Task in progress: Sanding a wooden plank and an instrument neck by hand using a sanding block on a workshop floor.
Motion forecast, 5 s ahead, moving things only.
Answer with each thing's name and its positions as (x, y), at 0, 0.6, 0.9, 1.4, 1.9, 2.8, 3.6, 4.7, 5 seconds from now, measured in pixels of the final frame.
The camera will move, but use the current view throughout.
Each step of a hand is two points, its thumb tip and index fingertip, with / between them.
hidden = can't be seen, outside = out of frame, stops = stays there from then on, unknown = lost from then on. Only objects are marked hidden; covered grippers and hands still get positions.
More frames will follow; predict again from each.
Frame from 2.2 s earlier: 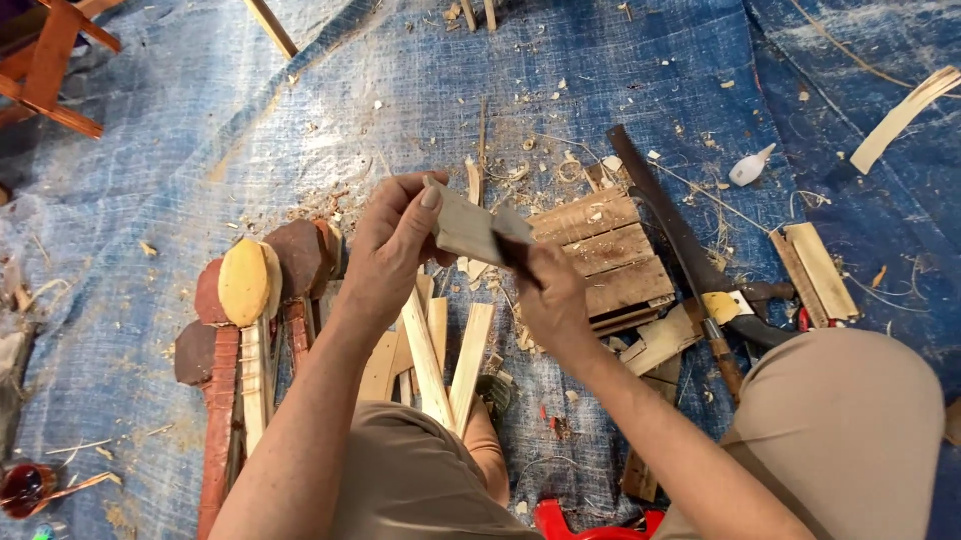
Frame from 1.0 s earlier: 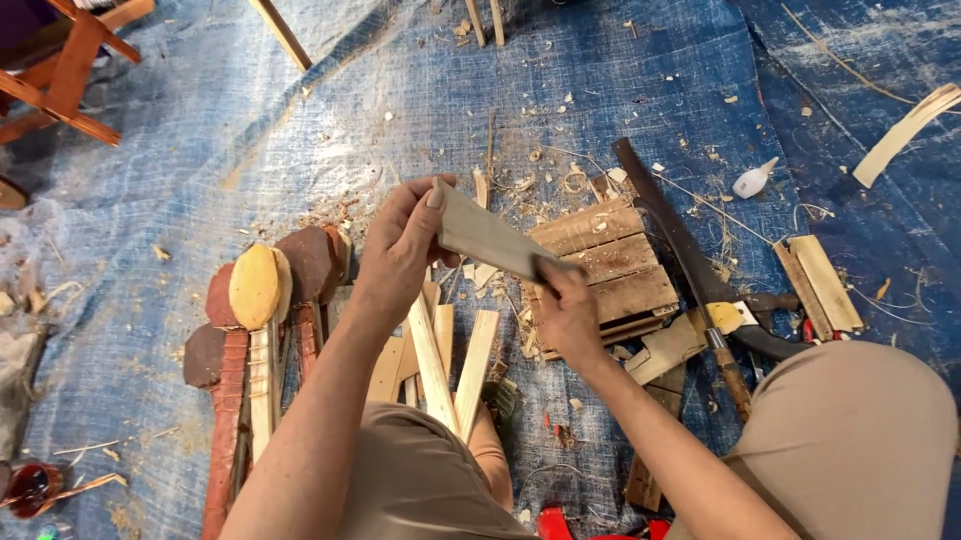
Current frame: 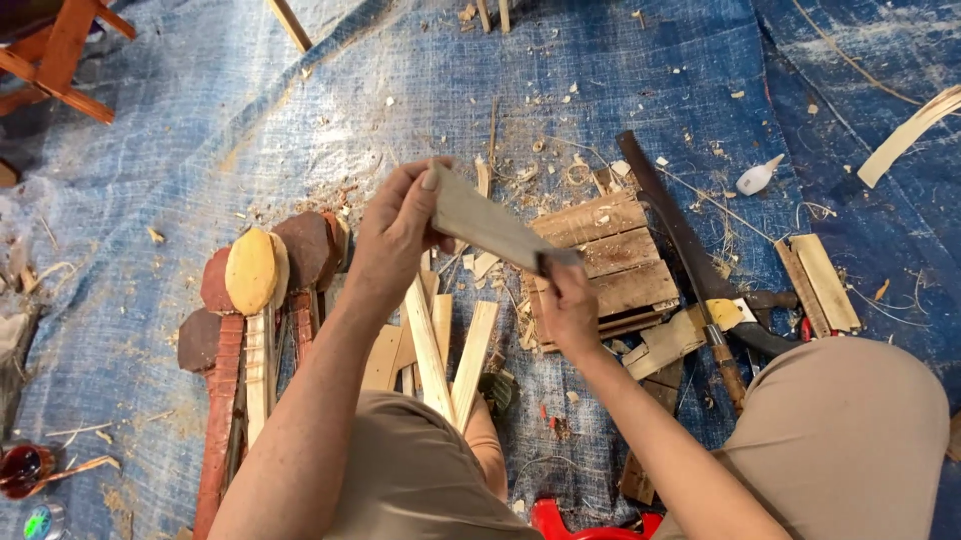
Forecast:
pale wooden plank: (497, 231) (494, 228) (486, 233) (486, 231) (493, 227) (495, 244) (493, 242) (531, 241) (541, 239)
small piece of sandpaper: (556, 262) (530, 250) (570, 281) (560, 272) (525, 244) (573, 288) (575, 276) (571, 244) (578, 228)
left hand: (426, 172)/(448, 167) (435, 172)/(456, 163) (404, 176)/(429, 169) (411, 172)/(433, 161) (435, 178)/(452, 164) (420, 181)/(440, 171) (421, 180)/(437, 154) (492, 209)/(495, 195) (502, 212)/(512, 197)
right hand: (547, 281)/(535, 257) (529, 276)/(513, 258) (564, 296)/(554, 285) (548, 289)/(544, 265) (528, 259)/(508, 255) (561, 301)/(556, 301) (570, 289)/(572, 277) (573, 265)/(561, 255) (576, 251)/(560, 238)

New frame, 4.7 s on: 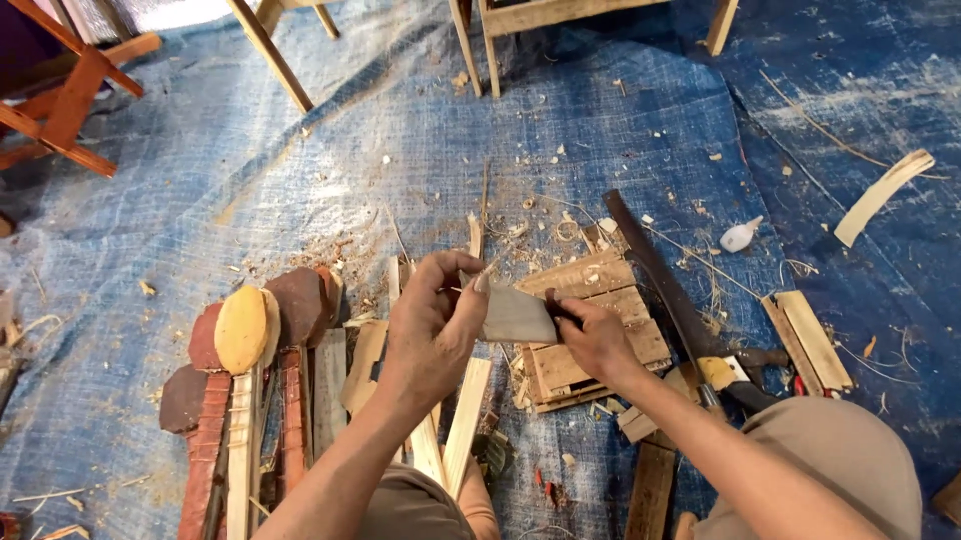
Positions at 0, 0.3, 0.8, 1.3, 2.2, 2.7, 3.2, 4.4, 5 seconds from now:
pale wooden plank: (515, 315) (524, 311) (538, 297) (585, 286) (579, 257) (583, 245) (588, 223) (594, 236) (593, 189)
small piece of sandpaper: (557, 306) (563, 293) (566, 287) (635, 223) (634, 213) (561, 258) (748, 190) (655, 213) (645, 217)
left hand: (476, 284)/(480, 269) (487, 286)/(496, 270) (479, 295)/(487, 278) (502, 313)/(518, 270) (486, 278)/(500, 240) (487, 273)/(496, 232) (467, 270)/(476, 220) (513, 284)/(498, 284) (482, 260)/(477, 265)
right hand: (559, 327)/(547, 317) (561, 316)/(545, 302) (570, 310)/(552, 295) (632, 246)/(598, 234) (637, 241)/(607, 227) (575, 281)/(549, 266) (759, 197)/(771, 181) (646, 234)/(632, 230) (655, 236)/(639, 223)

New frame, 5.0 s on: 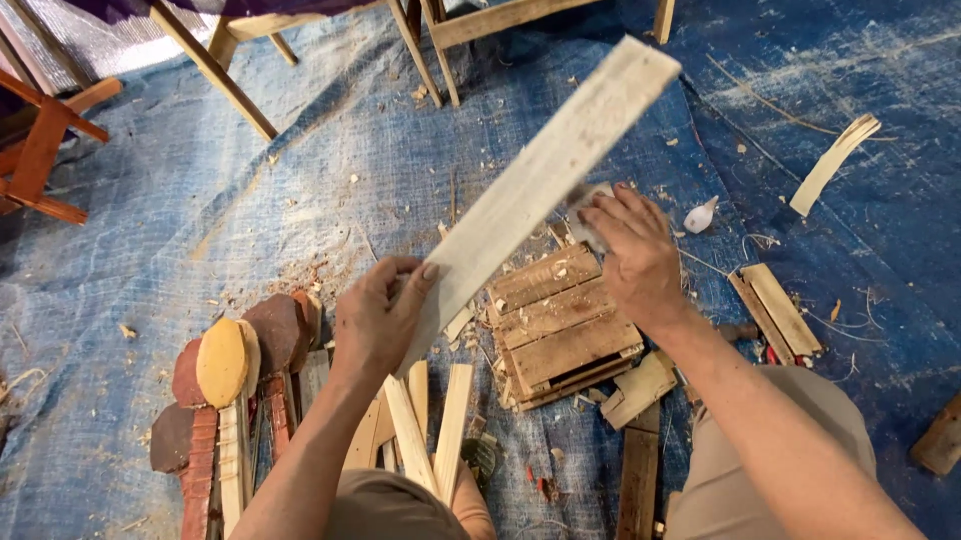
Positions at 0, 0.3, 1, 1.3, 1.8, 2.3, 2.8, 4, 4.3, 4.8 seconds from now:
pale wooden plank: (533, 187) (531, 216) (552, 226) (541, 225) (528, 253) (542, 237) (521, 241) (521, 269) (524, 269) (515, 273)
small piece of sandpaper: (589, 210) (679, 168) (633, 215) (702, 180) (497, 312) (713, 153) (561, 250) (630, 192) (609, 218) (532, 272)
left hand: (433, 264)/(431, 270) (446, 276)/(440, 272) (446, 280)/(444, 273) (452, 279)/(446, 276) (441, 292)/(440, 287) (442, 284)/(443, 276) (437, 286)/(438, 278) (439, 300)/(443, 296) stops
right hand: (600, 227)/(584, 216) (683, 192)/(671, 170) (645, 213)/(616, 218) (711, 203)/(695, 170) (493, 352)/(488, 319) (713, 182)/(705, 149) (571, 286)/(553, 264) (653, 220)/(638, 195) (626, 232)/(602, 211) (534, 306)/(504, 302)

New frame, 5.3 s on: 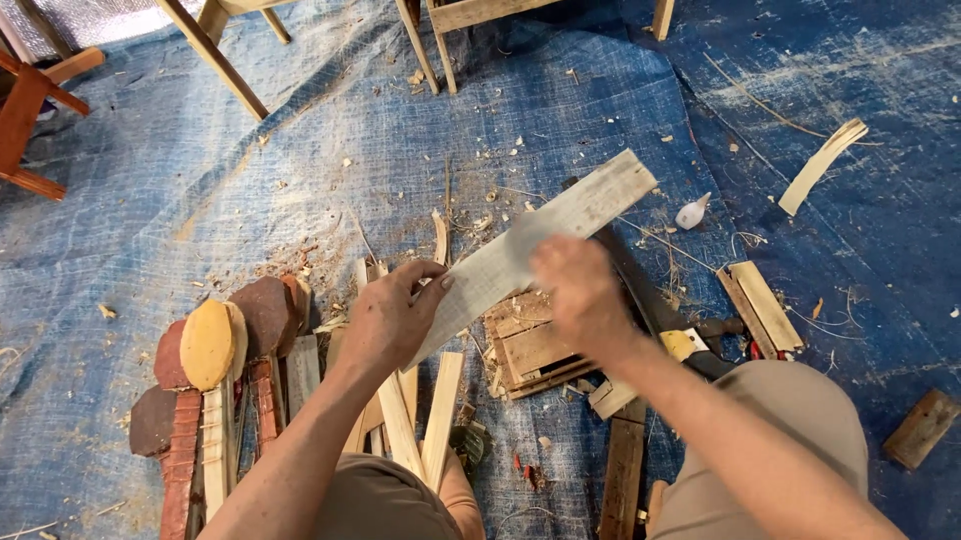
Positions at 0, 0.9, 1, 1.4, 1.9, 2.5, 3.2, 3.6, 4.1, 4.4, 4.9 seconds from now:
small piece of sandpaper: (530, 245) (519, 257) (575, 211) (468, 316) (577, 210) (628, 174) (641, 182) (484, 288) (561, 221) (499, 280) (502, 278)
left hand: (440, 285)/(445, 276) (444, 261)/(449, 274) (440, 261)/(444, 273) (450, 260)/(452, 274) (446, 262)/(455, 276) (437, 263)/(448, 269) (448, 273)/(453, 280) (438, 270)/(443, 283) stops
right hand: (549, 268)/(518, 257) (519, 281)/(505, 286) (568, 234)/(555, 240) (475, 337)/(456, 338) (592, 231)/(565, 234) (641, 195)/(615, 195) (659, 212)/(639, 190) (498, 311)/(487, 305) (579, 245)/(554, 238) (532, 277)/(511, 274) (543, 289)/(513, 287)

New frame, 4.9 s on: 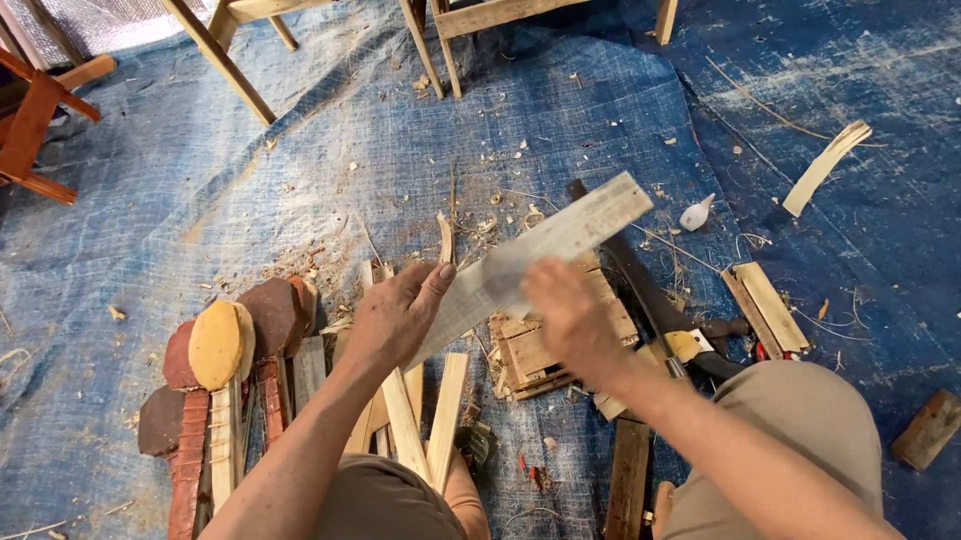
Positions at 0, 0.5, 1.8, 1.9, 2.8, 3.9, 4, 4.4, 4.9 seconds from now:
pale wooden plank: (529, 258) (520, 269) (526, 262) (522, 266) (518, 272) (523, 276) (519, 269) (524, 271) (507, 270)
small piece of sandpaper: (508, 278) (617, 198) (522, 250) (580, 215) (591, 218) (464, 314) (501, 271) (506, 278) (575, 231)
right hand: (548, 288)/(518, 286) (623, 212)/(608, 220) (547, 273)/(527, 262) (597, 232)/(576, 231) (601, 242)/(580, 232) (490, 327)/(475, 326) (530, 289)/(512, 280) (523, 295)/(501, 300) (593, 253)/(572, 240)

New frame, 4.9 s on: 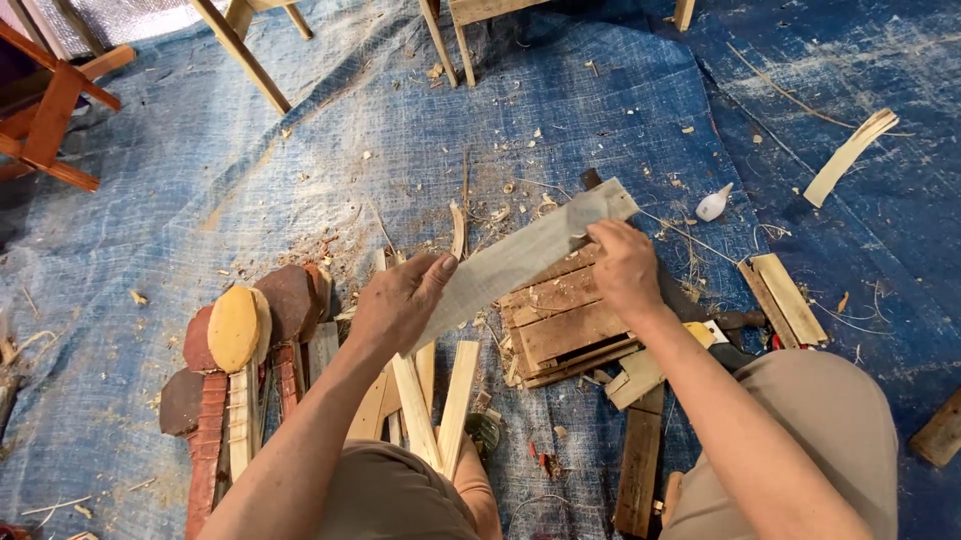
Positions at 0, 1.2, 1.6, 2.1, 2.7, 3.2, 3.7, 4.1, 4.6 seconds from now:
pale wooden plank: (518, 258) (544, 238) (526, 260) (525, 250) (530, 255) (534, 261) (522, 271) (532, 267) (531, 262)
small piece of sandpaper: (587, 219) (515, 258) (575, 218) (562, 222) (489, 281) (509, 268) (587, 219) (479, 297) (506, 268)
right hand: (605, 241)/(584, 228) (528, 293)/(509, 283) (577, 242)/(557, 232) (580, 247)/(558, 239) (515, 302)/(498, 302) (536, 295)/(505, 295) (602, 247)/(583, 235) (503, 315)/(490, 316) (528, 294)/(511, 297)

